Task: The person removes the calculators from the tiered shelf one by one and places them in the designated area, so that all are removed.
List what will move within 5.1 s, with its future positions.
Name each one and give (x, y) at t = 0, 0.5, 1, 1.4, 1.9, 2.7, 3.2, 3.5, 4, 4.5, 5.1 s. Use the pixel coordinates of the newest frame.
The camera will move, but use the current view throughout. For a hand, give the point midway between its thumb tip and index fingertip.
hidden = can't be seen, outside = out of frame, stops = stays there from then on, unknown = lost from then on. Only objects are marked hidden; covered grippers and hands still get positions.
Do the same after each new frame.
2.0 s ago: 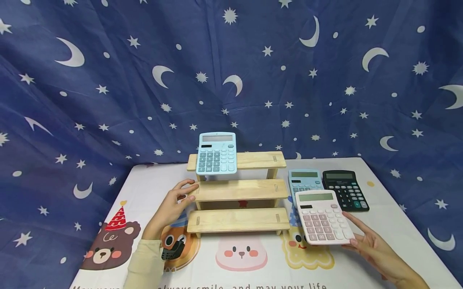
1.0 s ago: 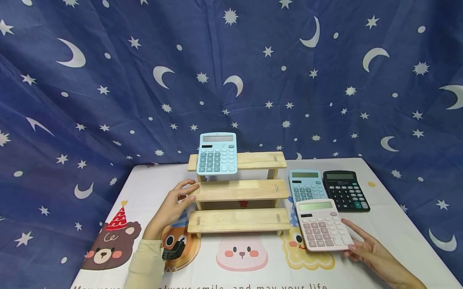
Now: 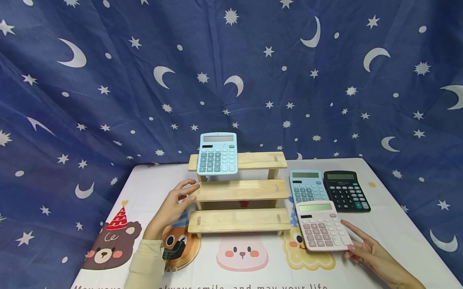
right hand: (344, 232) (345, 233) (344, 231) (348, 236) (350, 236) (338, 219) (312, 204) (300, 197) (280, 189) (262, 184) (245, 174)

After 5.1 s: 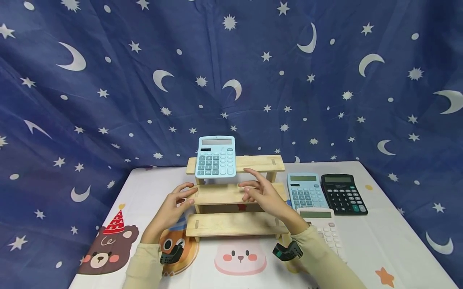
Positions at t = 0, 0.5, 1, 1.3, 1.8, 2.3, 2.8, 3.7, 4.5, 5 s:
light blue calculator: (216, 157) (216, 157) (216, 157) (216, 156) (216, 156) (216, 157) (217, 161) (227, 171) (242, 178) (252, 184)
right hand: (243, 177) (235, 171) (232, 168) (231, 168) (231, 168) (233, 168) (236, 172) (249, 182) (264, 191) (274, 197)

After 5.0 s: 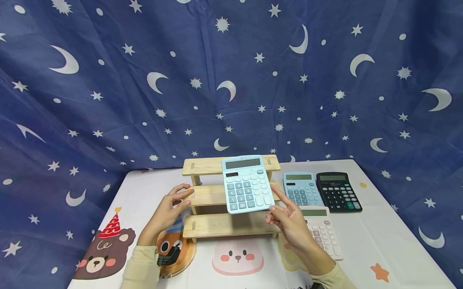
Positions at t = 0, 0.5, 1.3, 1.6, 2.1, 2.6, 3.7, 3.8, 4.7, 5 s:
light blue calculator: (247, 184) (261, 191) (273, 190) (278, 191) (291, 195) (309, 201) (329, 208) (331, 208) (349, 212) (353, 215)
right hand: (270, 196) (283, 202) (296, 202) (302, 203) (315, 207) (334, 214) (353, 223) (354, 224) (372, 226) (380, 231)

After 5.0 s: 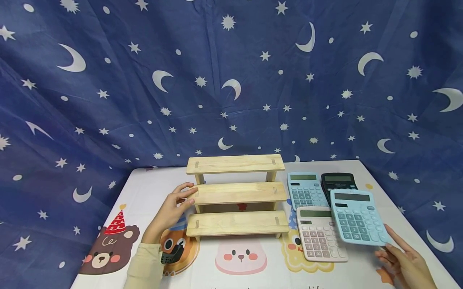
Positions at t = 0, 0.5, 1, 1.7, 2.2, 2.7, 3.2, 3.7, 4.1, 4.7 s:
light blue calculator: (359, 217) (363, 224) (366, 227) (365, 231) stops
right hand: (386, 233) (394, 240) (400, 246) (398, 247) (396, 250) (397, 251) (396, 251) (394, 249) (394, 248) (394, 236)

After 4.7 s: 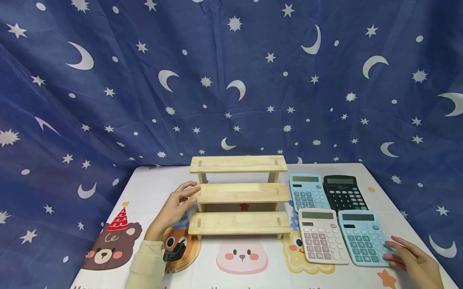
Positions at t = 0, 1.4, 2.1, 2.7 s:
right hand: (396, 239) (346, 205) (325, 190) (307, 179)

